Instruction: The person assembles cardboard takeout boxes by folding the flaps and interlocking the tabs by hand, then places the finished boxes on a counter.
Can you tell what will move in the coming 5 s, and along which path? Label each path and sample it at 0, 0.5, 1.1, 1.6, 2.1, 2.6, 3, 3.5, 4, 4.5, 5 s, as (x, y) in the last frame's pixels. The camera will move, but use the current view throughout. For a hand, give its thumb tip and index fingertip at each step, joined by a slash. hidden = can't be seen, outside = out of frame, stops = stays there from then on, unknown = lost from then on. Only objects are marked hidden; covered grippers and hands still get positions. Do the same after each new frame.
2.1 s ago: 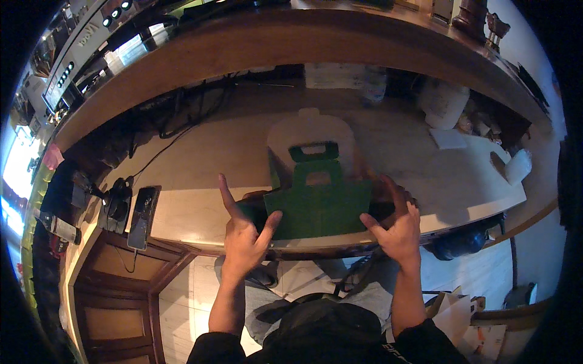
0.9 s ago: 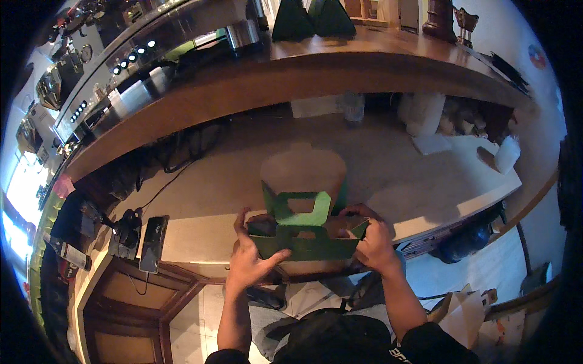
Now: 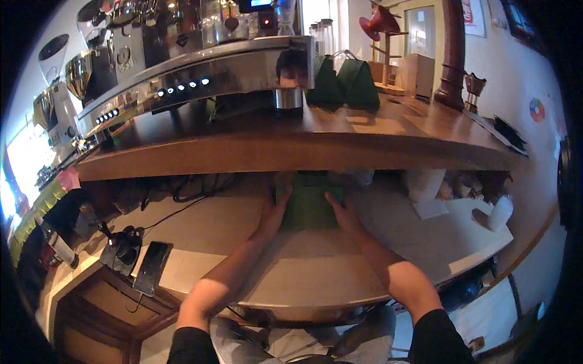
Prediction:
green cardboard takeout box: (310, 202) (305, 212) (301, 219) (308, 218) (305, 222) (296, 224) (301, 224) (305, 224) stops
left hand: (288, 186)/(272, 173) (258, 184)/(271, 181) (285, 189)/(275, 185) (293, 190)/(290, 189) (293, 195)/(289, 190) (275, 197)/(273, 194) (280, 198)/(274, 195) (284, 198)/(282, 194) (285, 199)/(279, 192) (275, 200)/(276, 190) (289, 202)/(276, 193)
right hand: (326, 193)/(336, 178) (326, 207)/(347, 174) (321, 213)/(324, 193) (329, 205)/(328, 191) (328, 200)/(325, 193) (319, 200)/(316, 191) (319, 203)/(318, 193) (320, 202)/(321, 194) (316, 201)/(330, 184) (315, 207)/(323, 190) (316, 205)/(323, 192)

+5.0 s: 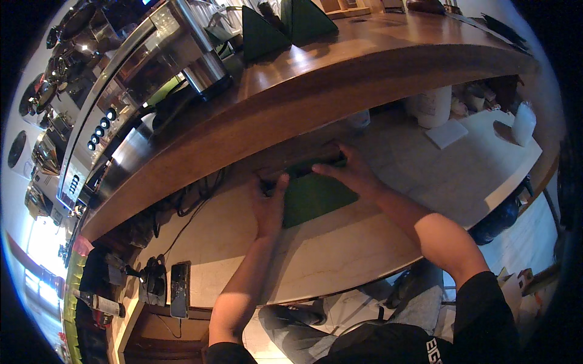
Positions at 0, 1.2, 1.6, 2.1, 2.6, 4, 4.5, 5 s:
green cardboard takeout box: (313, 193) (310, 183) (304, 179) (307, 178) (310, 179) stops
left hand: (285, 176)/(268, 170) (276, 188)/(277, 177) (283, 185)/(274, 166) (302, 186)/(282, 165) (300, 184)/(285, 161) (300, 188)/(283, 166) (290, 186)/(274, 158) (304, 189)/(268, 155)
right hand: (313, 170)/(319, 149) (333, 149)/(321, 151) (317, 174)/(320, 144) (318, 185)/(319, 143) (317, 179)/(321, 142) (323, 186)/(322, 147) (319, 190)/(325, 149) (317, 193)/(323, 154)

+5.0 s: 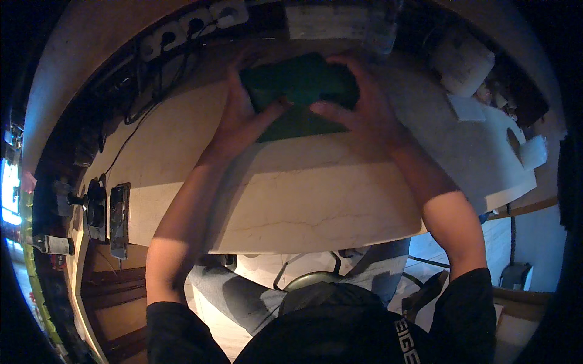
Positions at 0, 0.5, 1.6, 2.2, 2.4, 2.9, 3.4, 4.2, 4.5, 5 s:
green cardboard takeout box: (299, 96) (298, 89) (302, 101) (305, 100) (307, 100) (306, 99) (307, 98) (306, 97) (307, 97) (312, 96)
left hand: (289, 102)/(250, 47) (264, 87)/(245, 50) (273, 92)/(269, 55) (282, 88)/(274, 54) (286, 85)/(271, 54) (288, 85)/(276, 57) (288, 88)/(280, 60) (289, 96)/(280, 60) (289, 98)/(279, 61) (277, 84)/(274, 71)
right hand: (309, 112)/(329, 63) (315, 92)/(328, 51) (315, 93)/(321, 56) (317, 92)/(322, 55) (319, 96)/(323, 58) (320, 97)/(324, 59) (324, 97)/(325, 60) (328, 98)/(323, 62) (328, 99)/(322, 66) (335, 82)/(342, 51)

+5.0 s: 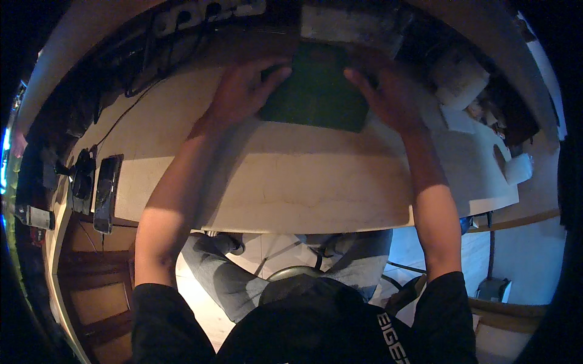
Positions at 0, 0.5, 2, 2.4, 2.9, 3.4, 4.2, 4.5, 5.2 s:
green cardboard takeout box: (317, 89) (313, 76) (355, 104) (371, 127) (436, 175) outside outside stops
left hand: (287, 74)/(285, 62) (285, 72)/(275, 51) (317, 112)/(317, 86) (314, 110)/(316, 95) (315, 117)/(321, 99) (310, 108)/(316, 95) (354, 150)/(363, 129) unknown
right hand: (341, 79)/(350, 53) (344, 72)/(366, 46) (399, 69)/(388, 49) (389, 166)/(414, 132) (447, 233)/(490, 231) unknown

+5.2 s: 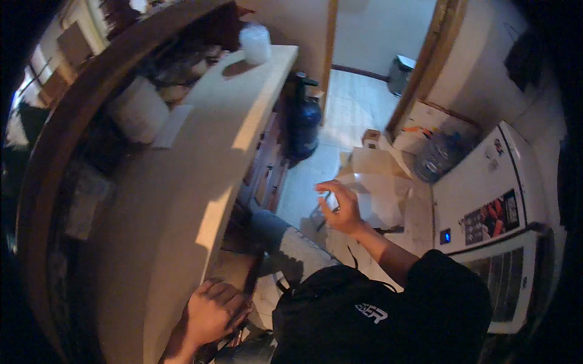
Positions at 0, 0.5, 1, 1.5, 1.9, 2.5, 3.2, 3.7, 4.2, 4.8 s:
flat green and brown box blank: (375, 187) (372, 183) (371, 179) (379, 169) (330, 108) (145, 304) (142, 299) (146, 294) (143, 294) (141, 296)
left hand: (248, 309)/(242, 300) (245, 312)/(239, 297) (244, 312)/(240, 296) (247, 310)/(242, 296) (247, 310)/(251, 293) (230, 338)/(206, 317) (182, 325)/(162, 312) (182, 327)/(163, 311) (223, 286)/(180, 278) (237, 276)/(187, 270)
right hand: (321, 198)/(319, 186) (349, 201)/(355, 193) (348, 194)/(350, 191) (366, 180)/(369, 176) (343, 155)/(339, 148) (224, 294)/(212, 297) (195, 293)/(178, 281) (224, 266)/(207, 255) stops

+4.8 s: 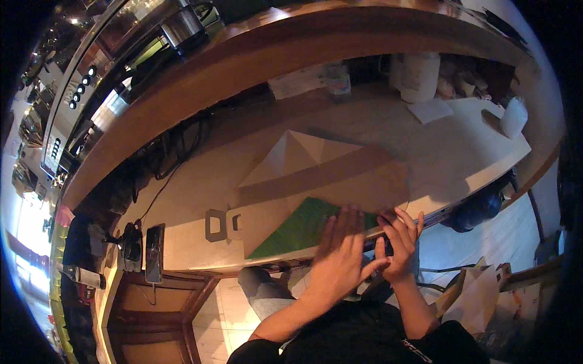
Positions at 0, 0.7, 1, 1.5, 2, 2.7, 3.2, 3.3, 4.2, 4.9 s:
left hand: (382, 258)/(357, 214) (330, 260)/(299, 225) (386, 261)/(361, 221) (343, 241)/(314, 209) (371, 250)/(338, 214) (323, 260)/(295, 226) (375, 256)/(343, 219) (369, 254)/(336, 217) (396, 251)/(375, 217) (280, 269)/(261, 245)
right hand: (381, 239)/(380, 222) (382, 239)/(381, 223) (382, 238)/(383, 220) (383, 238)/(381, 222) (383, 238)/(382, 221) (385, 238)/(385, 222) (388, 237)/(388, 217) stops

